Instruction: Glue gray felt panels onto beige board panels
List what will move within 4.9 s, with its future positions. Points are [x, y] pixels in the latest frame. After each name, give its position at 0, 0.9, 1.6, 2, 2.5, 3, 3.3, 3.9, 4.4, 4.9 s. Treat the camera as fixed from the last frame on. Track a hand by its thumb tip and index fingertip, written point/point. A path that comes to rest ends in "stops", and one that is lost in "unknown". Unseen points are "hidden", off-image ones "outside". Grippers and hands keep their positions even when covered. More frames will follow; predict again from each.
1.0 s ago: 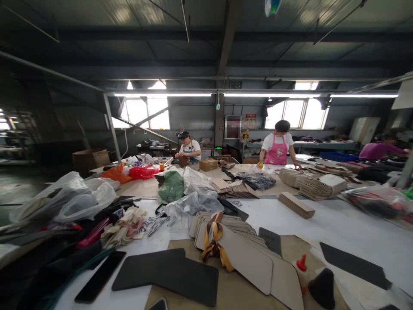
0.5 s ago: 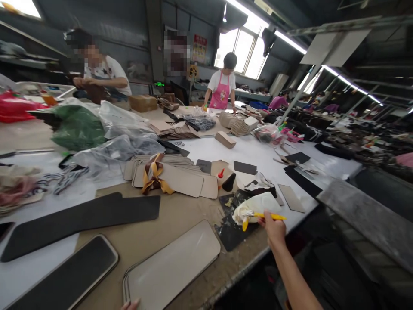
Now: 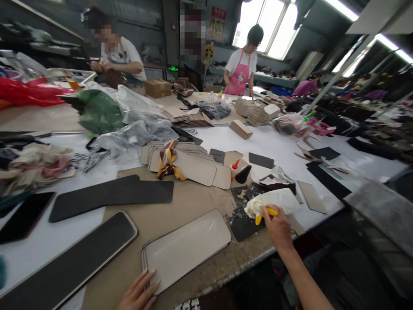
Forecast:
yellow-handled glue brush: [268, 211] [174, 245] [230, 221] [230, 240] [170, 287] [178, 270] [190, 257] [211, 232] [230, 225] [179, 256]
left hand: [155, 300]/[160, 283] [152, 296]/[158, 284] [153, 296]/[158, 283] [153, 297]/[159, 284] [151, 295]/[154, 278] [146, 292]/[152, 281] [148, 296]/[152, 284] stops
right hand: [265, 209]/[265, 208] [169, 243]/[174, 242] [227, 218]/[230, 218] [226, 239]/[227, 238] [169, 288]/[165, 289] [172, 270]/[175, 269] [185, 257]/[188, 255] [209, 231]/[211, 231] [229, 223]/[229, 223] [175, 259]/[171, 259]

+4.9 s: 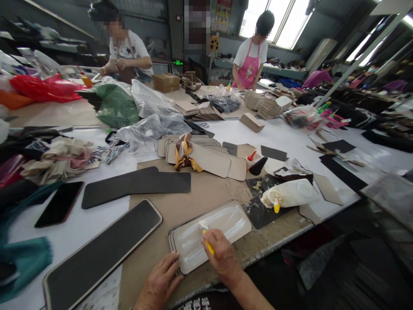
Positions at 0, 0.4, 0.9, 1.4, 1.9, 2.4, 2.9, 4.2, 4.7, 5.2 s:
yellow-handled glue brush: [207, 239] [237, 227] [204, 254] [194, 235] [214, 237] [262, 227] [247, 213] [192, 178] [189, 177] [199, 173]
right hand: [204, 242]/[199, 242] [236, 227]/[235, 226] [207, 249]/[204, 252] [195, 231]/[195, 233] [213, 235]/[214, 236] [262, 226]/[261, 226] [247, 212]/[244, 213] [188, 183]/[194, 185] [187, 183]/[191, 184] [186, 179]/[190, 175]

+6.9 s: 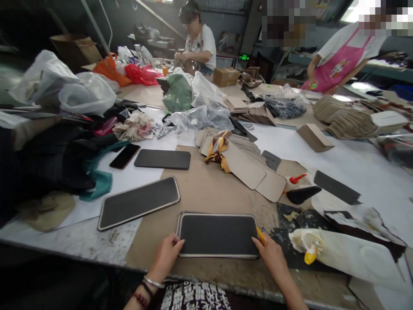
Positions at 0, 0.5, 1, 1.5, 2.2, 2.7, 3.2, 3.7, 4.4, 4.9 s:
dark gray felt panel: [218, 235] [221, 235] [218, 235] [218, 236] [219, 236] [219, 235] [219, 236] [209, 233] stops
beige board panel: [218, 236] [218, 236] [218, 236] [218, 236] [218, 236] [219, 236] [218, 237] [209, 234] stops
left hand: [183, 239]/[179, 247] [183, 240]/[179, 247] [188, 238]/[179, 248] [187, 238]/[179, 248] [187, 239]/[178, 248] [184, 238]/[178, 246] [178, 237]/[177, 236] [176, 227]/[172, 233] [177, 226]/[175, 230] [176, 226]/[175, 229]

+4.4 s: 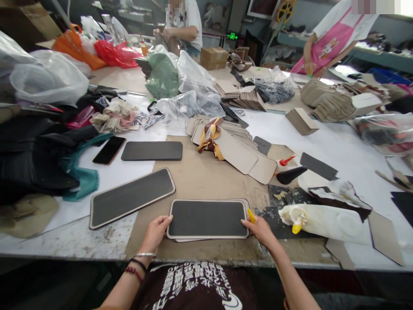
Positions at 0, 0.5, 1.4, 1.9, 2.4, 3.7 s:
yellow-handled glue brush: [251, 216] [256, 216] [245, 213] [215, 190] hidden [191, 205]
dark gray felt panel: [208, 218] [210, 219] [201, 217] [170, 205] [131, 194] [131, 196]
beige board panel: [208, 219] [209, 220] [200, 218] [167, 206] [128, 195] [131, 197]
left hand: [174, 216]/[173, 221] [173, 216]/[173, 219] [165, 217]/[166, 220] [123, 216]/[127, 217] [81, 208]/[88, 210] [173, 246]/[181, 234]
right hand: [243, 220]/[249, 225] [246, 220]/[251, 226] [236, 216]/[242, 222] [206, 195]/[212, 199] unknown

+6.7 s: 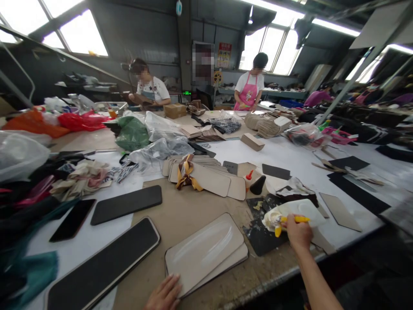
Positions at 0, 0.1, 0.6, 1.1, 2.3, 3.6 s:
yellow-handled glue brush: [294, 220] [297, 222] [230, 247] [187, 259] [247, 231] [195, 277]
left hand: [177, 301]/[182, 287] [177, 301]/[181, 288] [170, 300]/[177, 296] [170, 302]/[177, 295] [174, 304]/[178, 294] [167, 301]/[172, 297]
right hand: [290, 217]/[288, 219] [293, 219]/[291, 220] [230, 242]/[233, 241] [187, 252]/[191, 254] [245, 228]/[246, 229] [193, 274]/[197, 273]

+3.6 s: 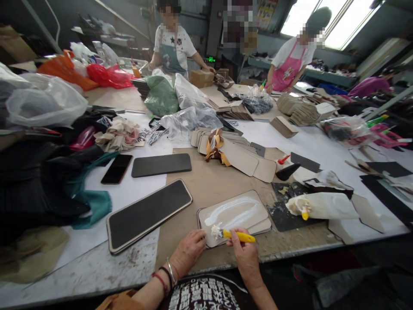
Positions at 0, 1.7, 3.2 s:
yellow-handled glue brush: [233, 234] [282, 214] [234, 225]
right hand: [233, 232]/[232, 232] [282, 209]/[279, 212] [235, 220]/[232, 222]

